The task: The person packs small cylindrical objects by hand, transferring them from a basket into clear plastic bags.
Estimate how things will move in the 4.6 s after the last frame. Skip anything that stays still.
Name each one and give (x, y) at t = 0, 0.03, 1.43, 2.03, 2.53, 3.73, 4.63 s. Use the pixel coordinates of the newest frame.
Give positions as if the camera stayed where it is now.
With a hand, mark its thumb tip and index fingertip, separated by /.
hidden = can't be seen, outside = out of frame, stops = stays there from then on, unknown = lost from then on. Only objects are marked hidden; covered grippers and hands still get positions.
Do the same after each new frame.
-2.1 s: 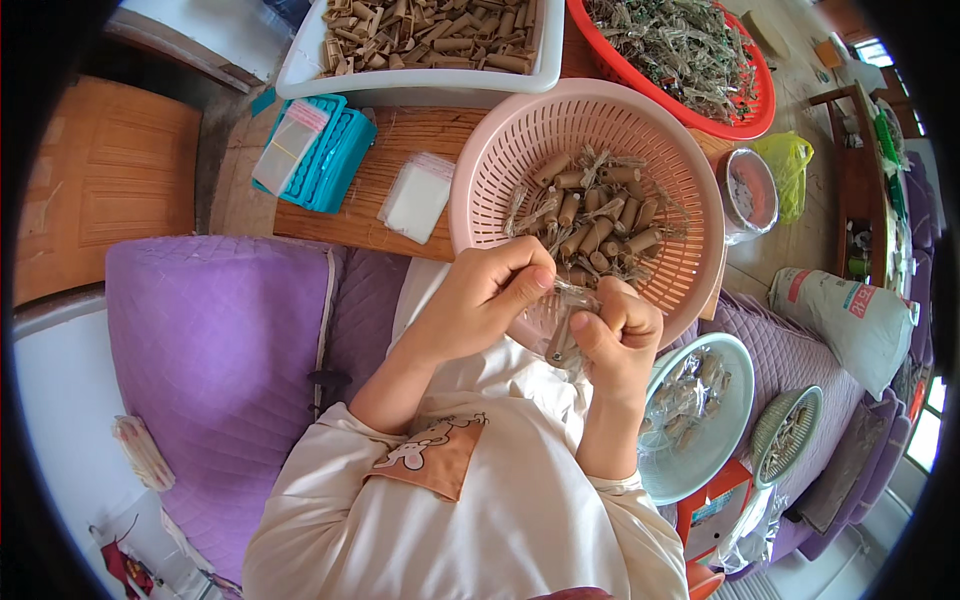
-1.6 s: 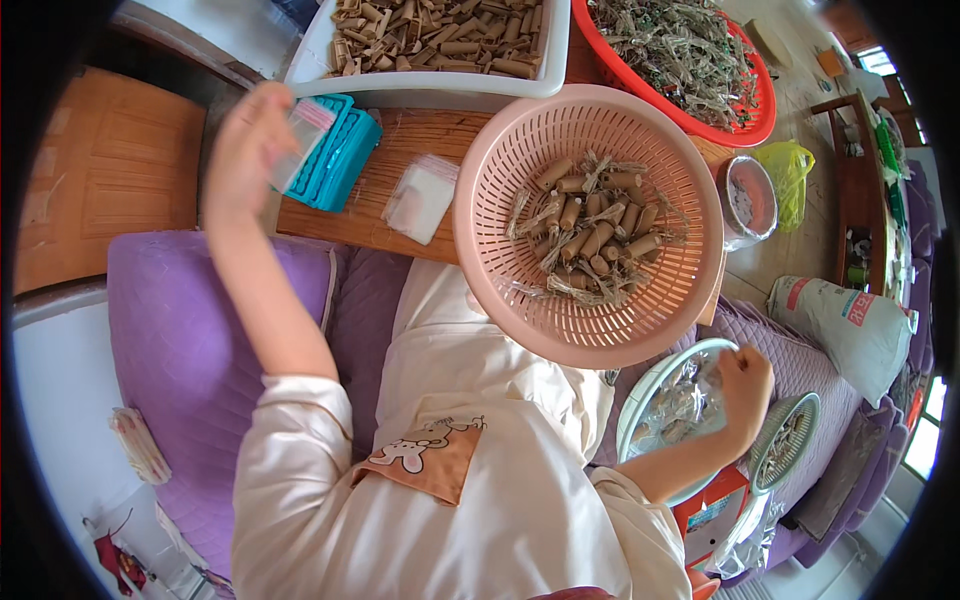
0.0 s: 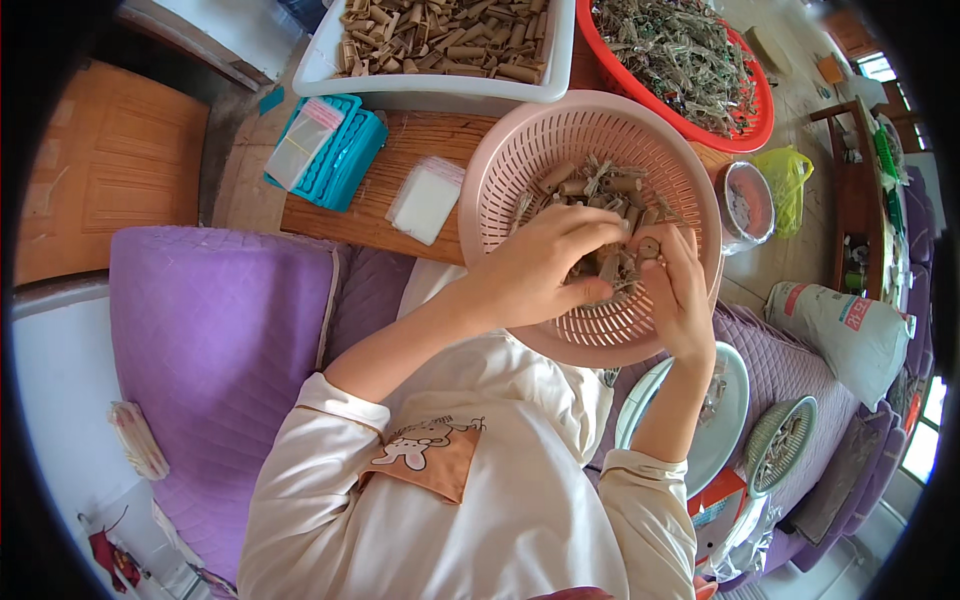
brown cylinder with twine bundle: (648, 249) (648, 249) (643, 275) (621, 294) (631, 296) (621, 289) (583, 230)
left hand: (601, 289)/(620, 231) (603, 288)/(623, 232) (604, 292)/(598, 288) (570, 239)/(572, 223) (590, 257)/(585, 247) (598, 317)/(607, 285) (585, 261)/(586, 239)
right hand: (637, 262)/(635, 239) (639, 259)/(638, 237) (618, 269)/(617, 243) (623, 251)/(616, 256) (657, 280)/(636, 275) (655, 243)/(637, 234) (667, 262)/(654, 244)

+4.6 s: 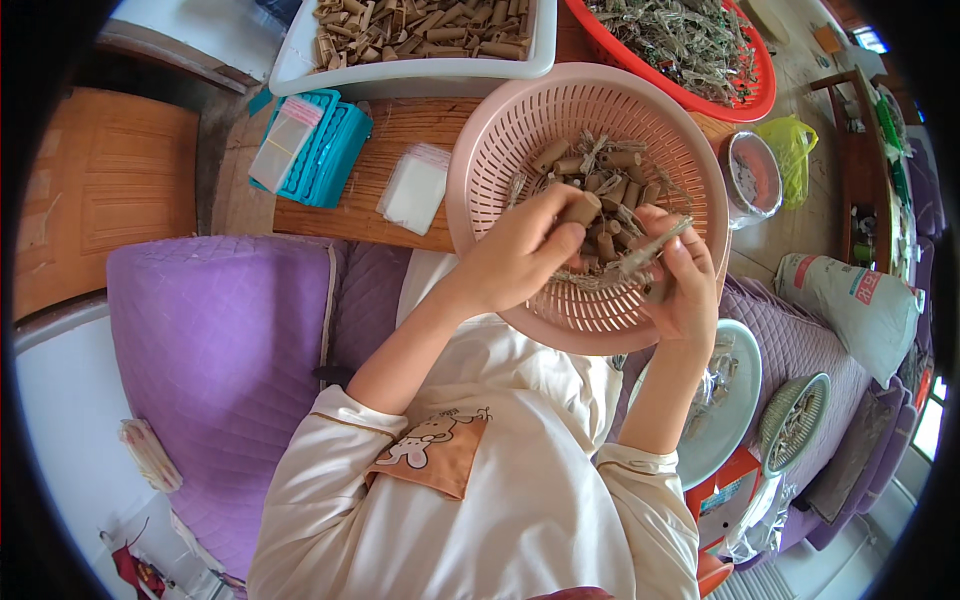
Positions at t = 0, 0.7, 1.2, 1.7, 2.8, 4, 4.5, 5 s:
brown cylinder with twine bundle: (581, 211) (552, 246) (563, 296) (560, 273) (591, 254) (541, 289) (540, 285) (540, 270)
small clear plastic bag: hidden hidden hidden hidden (417, 184) (495, 287) (513, 291) (518, 266)
left hand: (584, 244)/(585, 220) (555, 266)/(566, 227) (553, 314)/(550, 268) (538, 280)/(527, 262) (398, 183)/(393, 173) (528, 322)/(522, 251) (544, 306)/(528, 232) (557, 299)/(531, 224)
right hand: (672, 242)/(657, 224) (585, 307)/(611, 217) (603, 257)/(593, 236) (589, 268)/(570, 241) (617, 249)/(616, 231) (558, 264)/(562, 250) (565, 261)/(578, 258) (565, 242)/(584, 241)

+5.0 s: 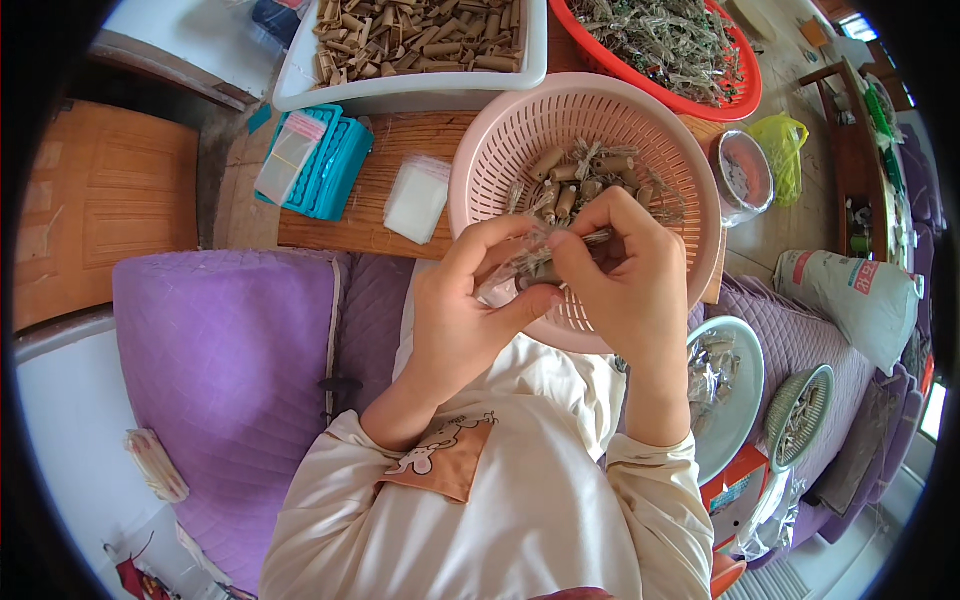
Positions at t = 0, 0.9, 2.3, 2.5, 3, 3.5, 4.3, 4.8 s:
brown cylinder with twine bundle: (540, 270) (551, 242) (545, 261) (544, 300) (546, 296) (566, 302) (570, 291) (585, 328)
small clear plastic bag: (519, 267) (527, 248) (541, 249) (542, 292) (539, 290) (563, 299) (561, 287) (578, 315)
left hand: (558, 298)/(530, 227) (562, 273)/(524, 189) (542, 245)/(520, 209) (536, 261)/(546, 247) (436, 191)/(440, 183) (551, 265)/(561, 250) (420, 197)/(422, 191) (563, 261)/(553, 258)
right hand: (562, 242)/(581, 240) (564, 245)/(561, 204) (561, 239)/(543, 213) (548, 265)/(536, 245) (556, 275)/(541, 266) (575, 256)/(548, 239) (592, 280)/(571, 248) (613, 281)/(572, 243)

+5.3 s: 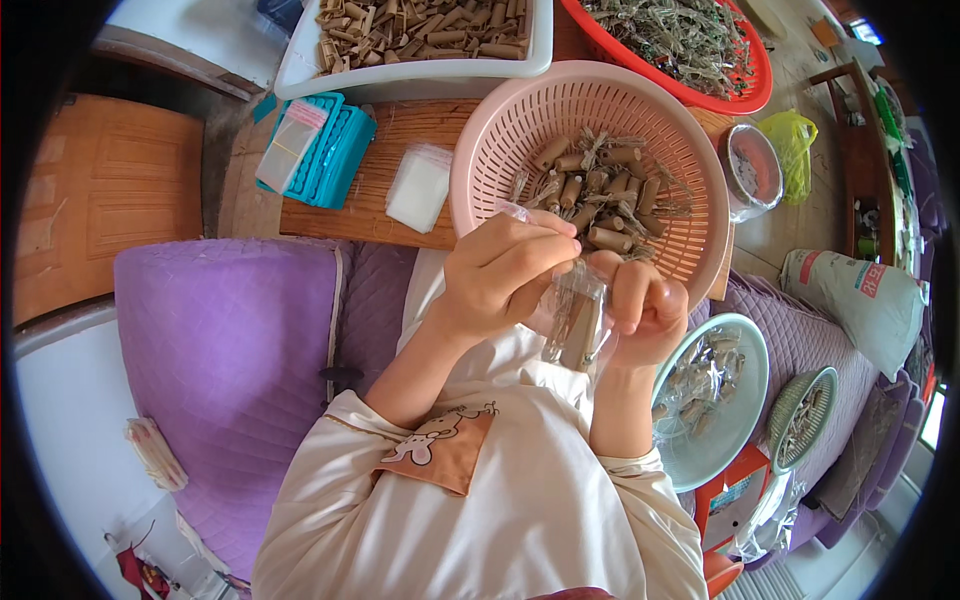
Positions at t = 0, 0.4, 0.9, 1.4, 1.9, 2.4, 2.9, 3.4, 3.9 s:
brown cylinder with twine bundle: (579, 328) (602, 321) hidden hidden hidden hidden hidden hidden hidden
small clear plastic bag: (574, 319) (591, 313) (722, 370) hidden hidden hidden hidden hidden hidden
brown cylinder with twine bundle: (609, 238) (609, 238) (609, 238) (600, 236) (625, 252) (641, 287) (587, 326) (563, 277) (660, 253)
small clear plastic bag: hidden hidden (422, 187) (425, 181) (403, 170) (360, 157) (569, 269) (480, 189) (553, 213)
left hand: (561, 251)/(571, 242) (577, 261)/(561, 249) (390, 197)/(378, 182) (409, 188)/(396, 177) (395, 180)/(390, 177) (389, 183)/(386, 179) (554, 290)/(549, 277) (503, 260)/(518, 247) (519, 232)/(519, 226)
right hand: (671, 285)/(627, 330) (683, 297)/(655, 331) (755, 330)/(746, 334) (599, 249)/(603, 231) (649, 243)/(640, 228) (671, 271)/(660, 246) (608, 302)/(599, 254) (581, 266)/(577, 219) (709, 248)/(693, 231)

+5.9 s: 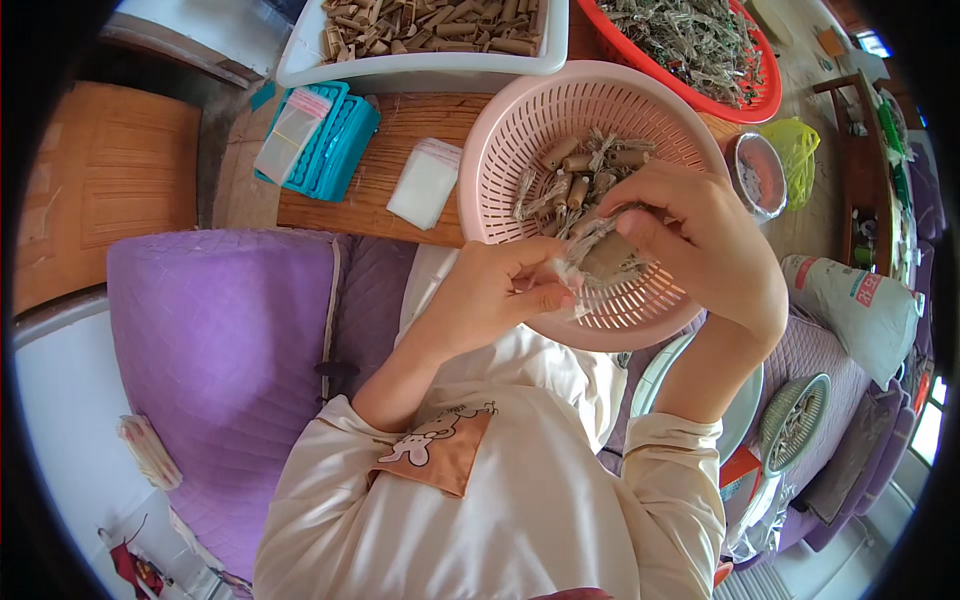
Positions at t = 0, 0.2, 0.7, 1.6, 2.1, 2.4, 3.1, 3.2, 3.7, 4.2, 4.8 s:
brown cylinder with twine bundle: (607, 255) (587, 263) (563, 256) (564, 263) (562, 308) (551, 304) (573, 317) (585, 320) (682, 307) hidden hidden
small clear plastic bag: (561, 276) (546, 272) (545, 253) (552, 266) (559, 303) (543, 294) (571, 310) (582, 318) (682, 308) hidden hidden
left hand: (569, 298)/(570, 257) (576, 296)/(576, 252) (571, 276)/(564, 231) (586, 281)/(566, 230) (555, 263)/(567, 243) (487, 200)/(491, 190) (550, 267)/(542, 262) (558, 269)/(556, 260) (428, 103)/(429, 116) (190, 53)/(200, 54) (428, 236)/(417, 211)
right hand: (631, 223)/(620, 210) (596, 233)/(592, 220) (574, 267)/(584, 229) (594, 242)/(569, 219) (571, 267)/(564, 243) (567, 281)/(559, 262) (617, 279)/(585, 266) (640, 282)/(608, 276) (755, 305)/(728, 325) (762, 361)/(760, 357) (733, 261)/(731, 247)

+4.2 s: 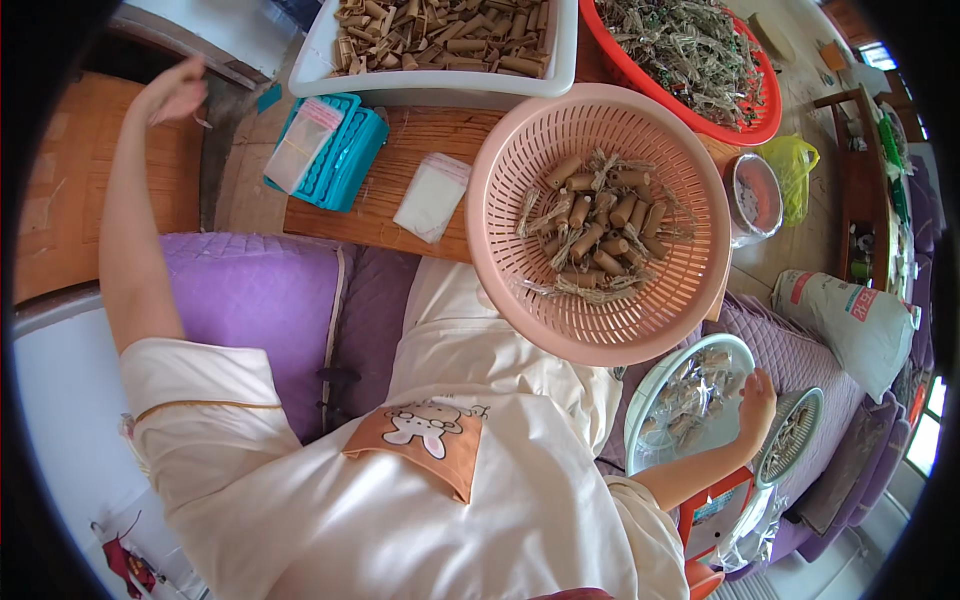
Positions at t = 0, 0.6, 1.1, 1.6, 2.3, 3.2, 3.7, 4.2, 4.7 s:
brown cylinder with twine bundle: hidden hidden hidden hidden hidden hidden (587, 221) (612, 208) (611, 234)
small clear plastic bag: (432, 196) (432, 196) (432, 196) (432, 196) (432, 196) (432, 196) (437, 190) (436, 189) (500, 204)
left hand: (200, 54)/(209, 55) (432, 249)/(422, 224) (445, 247)/(440, 232) (480, 263)/(482, 233) (209, 89)/(205, 79) (429, 208)/(436, 189) (428, 206)/(419, 174) (417, 187)/(409, 152) (529, 245)/(526, 219)
right hand: (754, 374)/(752, 370) (727, 279)/(725, 265) (745, 321)/(744, 309) (732, 311)/(728, 301) (736, 308)/(732, 298) (666, 256)/(659, 240) (598, 251)/(589, 240) (620, 202)/(620, 183) (617, 225)/(630, 206)

